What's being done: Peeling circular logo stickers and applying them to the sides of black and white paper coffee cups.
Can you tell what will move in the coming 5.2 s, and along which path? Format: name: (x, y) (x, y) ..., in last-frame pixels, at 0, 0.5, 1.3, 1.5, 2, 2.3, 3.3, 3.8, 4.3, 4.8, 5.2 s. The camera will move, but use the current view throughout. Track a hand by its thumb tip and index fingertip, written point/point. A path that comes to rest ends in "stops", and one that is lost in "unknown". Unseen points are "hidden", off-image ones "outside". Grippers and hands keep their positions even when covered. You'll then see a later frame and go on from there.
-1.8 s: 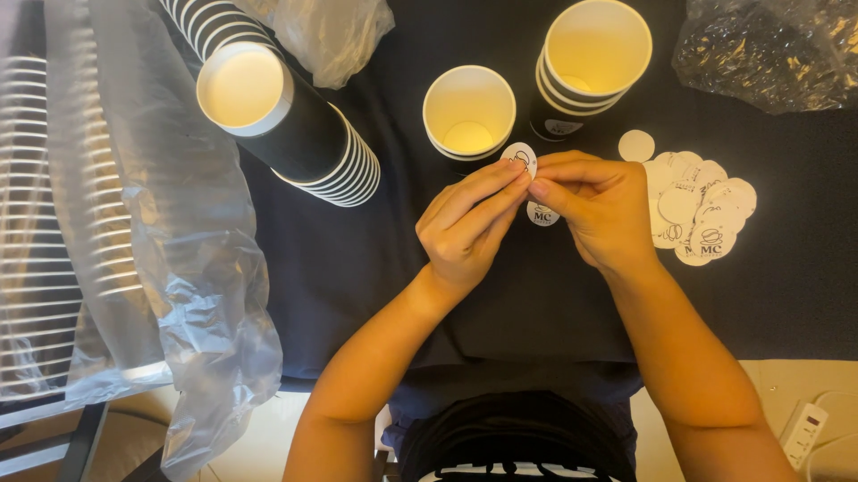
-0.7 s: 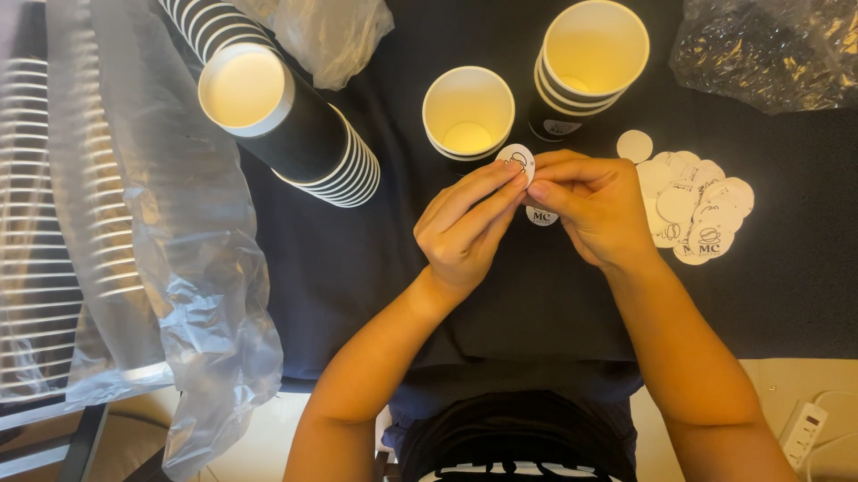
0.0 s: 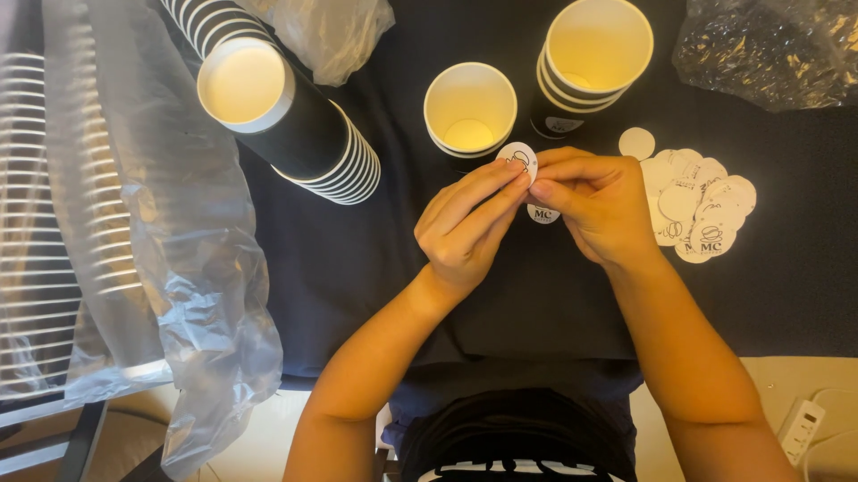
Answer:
round white MC logo sticker: (517, 161) (517, 160) (514, 159) (513, 159) (525, 155) (537, 159) (525, 155) (523, 157) (533, 157) stops
right hand: (528, 189)/(527, 176) (528, 187)/(527, 176) (527, 186)/(529, 173) (527, 185)/(529, 172) (534, 174)/(538, 170) (534, 175)/(538, 172) (533, 178)/(538, 167) (532, 176)/(537, 169) (531, 170)/(537, 171) (529, 180)/(537, 179) (526, 181)/(533, 183)

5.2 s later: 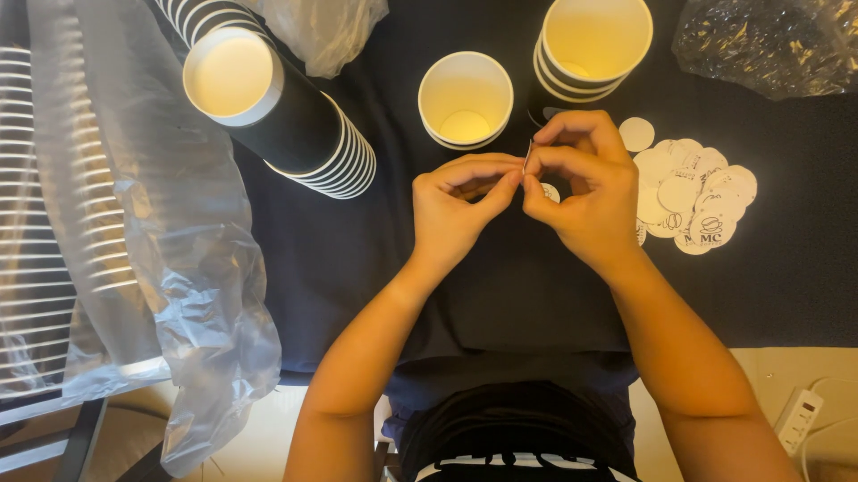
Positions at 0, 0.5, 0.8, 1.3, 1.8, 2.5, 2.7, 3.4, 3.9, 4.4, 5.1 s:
left hand: (525, 173)/(524, 165) (522, 167)/(521, 152) (527, 168)/(530, 160) (526, 169)/(529, 161) (526, 169)/(530, 161) (528, 169)/(531, 161) (527, 170)/(530, 162) (531, 173)/(532, 162) (524, 167)/(520, 146) (522, 167)/(524, 160) (519, 169)/(522, 160)
right hand: (523, 172)/(531, 174) (528, 161)/(528, 154) (529, 163)/(529, 152) (534, 163)/(532, 153) (534, 162)/(532, 151) (534, 162)/(534, 151) (533, 163)/(534, 152) (535, 163)/(536, 151) (526, 164)/(526, 141) (527, 167)/(530, 152) (527, 167)/(529, 153)

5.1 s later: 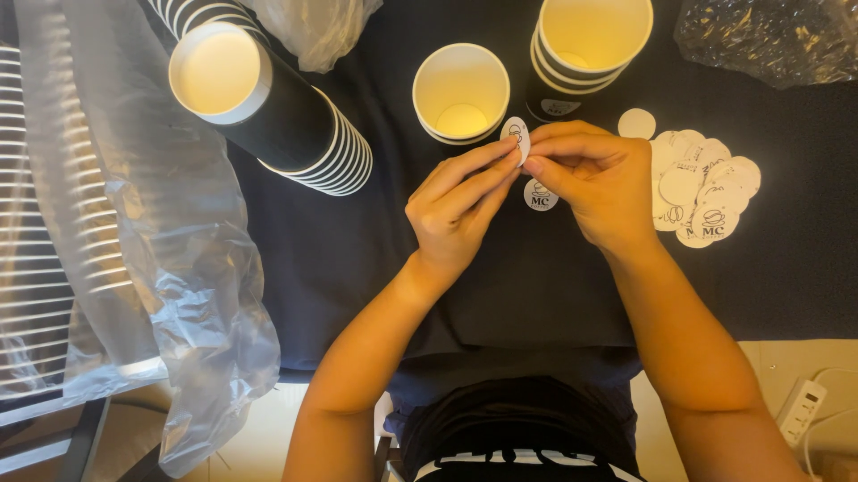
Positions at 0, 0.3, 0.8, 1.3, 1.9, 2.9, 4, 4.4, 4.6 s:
round white MC logo sticker: (516, 139) (516, 139) (517, 139) (527, 147) (512, 151) (533, 159) (540, 159) stops
blank round sticker backing: hidden hidden hidden hidden (613, 159) (619, 110) stops
blank round sticker backing: hidden hidden hidden hidden hidden hidden (676, 160) (689, 148) (694, 155)
left hand: (517, 162)/(519, 153) (517, 163)/(520, 155) (519, 164)/(521, 157) (528, 170)/(524, 158) (498, 159)/(498, 159) (512, 166)/(509, 169) (516, 168)/(515, 170) stops
right hand: (525, 160)/(527, 145) (525, 162)/(528, 146) (526, 161)/(531, 148) (522, 160)/(527, 158) (637, 166)/(633, 163) (641, 111)/(638, 92) (657, 171)/(651, 148) (661, 160)/(660, 152) (688, 147)/(668, 147)

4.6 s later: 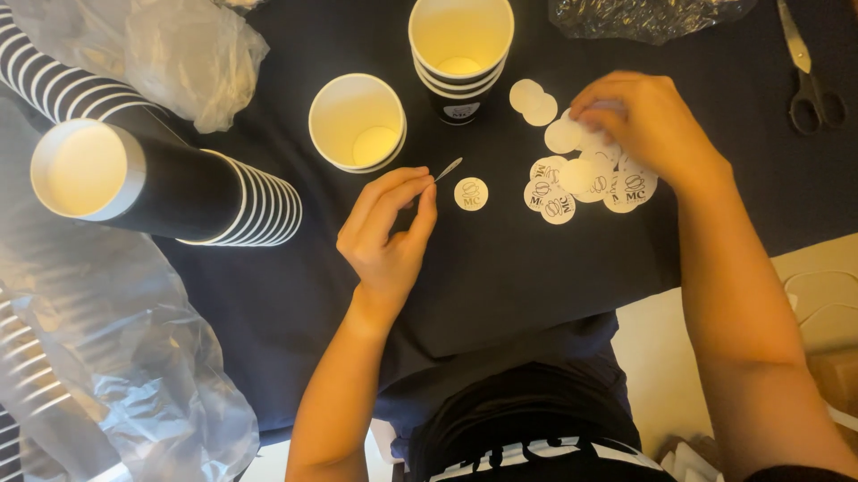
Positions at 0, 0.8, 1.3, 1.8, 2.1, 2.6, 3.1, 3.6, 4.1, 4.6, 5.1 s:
round white MC logo sticker: (449, 169) (473, 182) (470, 182) (467, 180) (468, 180) (429, 183) (423, 103) (438, 100) (424, 119) (440, 97) (469, 102)
black paper coffee cup: (361, 166) (361, 166) (361, 166) (361, 166) (361, 166) (361, 166) (369, 161) (397, 194) (406, 202) (421, 201) (446, 208)
black paper coffee cup: (357, 122) (357, 122) (357, 122) (357, 122) (357, 122) (357, 122) (359, 118) (364, 150) (363, 154) (379, 158) (418, 153)
blank round sticker backing: (595, 125) (562, 127) (537, 108) (530, 115) stops
left hand: (428, 179)/(426, 183) (456, 188)/(453, 193) (454, 190)/(451, 192) (452, 187)/(449, 192) (453, 188)/(448, 192) (434, 206)/(429, 208) (406, 161)/(282, 101) (392, 177)/(359, 127) (388, 177)/(364, 123) (391, 175)/(369, 136) (396, 152)/(398, 178)
right hand: (591, 116)/(574, 121) (575, 125)/(542, 117) (537, 107)/(539, 103) (560, 126)/(562, 133) (536, 102)/(527, 97) (488, 171)/(482, 165) (415, 196)/(442, 100) (394, 234)/(444, 119) (410, 238)/(437, 115) (429, 246)/(449, 114) (450, 261)/(482, 113)

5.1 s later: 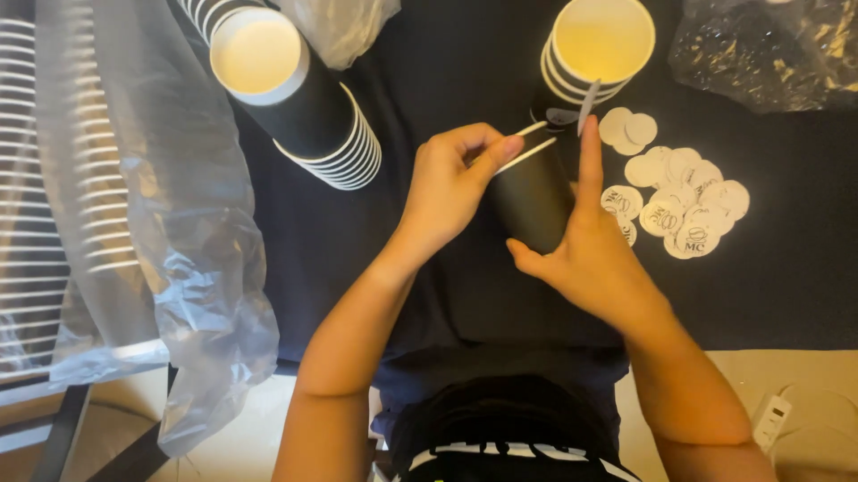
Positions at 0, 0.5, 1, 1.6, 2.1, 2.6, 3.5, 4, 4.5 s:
round white MC logo sticker: (587, 107) (637, 147) (669, 64) (586, 72) (583, 129) (588, 151) (555, 127) (526, 166) (520, 157)
black paper coffee cup: (534, 197) (560, 228) (529, 166) (453, 137) (469, 134) (483, 167) (482, 155) (503, 139) (508, 141)
black paper coffee cup: (523, 141) (468, 118) (437, 77) (444, 54) stops
left hand: (506, 133)/(496, 158) (458, 77)/(451, 94) (436, 94)/(434, 92) (482, 188)/(444, 92) (469, 165)/(475, 106) (441, 161)/(489, 144) (433, 152)/(487, 140) (484, 131)/(503, 112) (494, 133)/(505, 110)
right hand: (516, 248)/(596, 121) (541, 271)/(637, 163) (531, 216)/(648, 97) (534, 179)/(595, 93) (592, 130)/(603, 117) (604, 138)/(656, 108) (575, 133)/(578, 136) (544, 165)/(547, 166) (539, 155)/(542, 161)

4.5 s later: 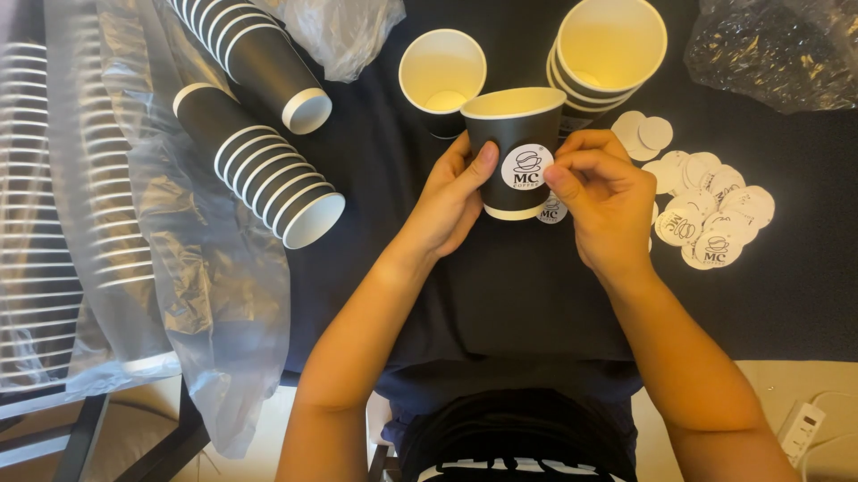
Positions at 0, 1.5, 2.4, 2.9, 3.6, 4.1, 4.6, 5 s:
round white MC logo sticker: (527, 167) (504, 162) (508, 161) (500, 176) hidden hidden hidden hidden
black paper coffee cup: (513, 151) (500, 145) (490, 138) (487, 143) outside (614, 30) (617, 38) (617, 38)
left hand: (499, 144)/(511, 118) (475, 136)/(501, 110) (461, 145)/(455, 93) (442, 151)/(444, 98) (445, 135)/(403, 95) (457, 134)/(408, 97) (463, 124)/(392, 89) (407, 159)/(357, 110)
right hand: (547, 165)/(550, 171) (501, 207)/(513, 144) (498, 197)/(498, 140) (485, 211)/(454, 196) (620, 13)/outside (566, 78)/outside (546, 183)/(541, 170) (551, 214)/(544, 194)

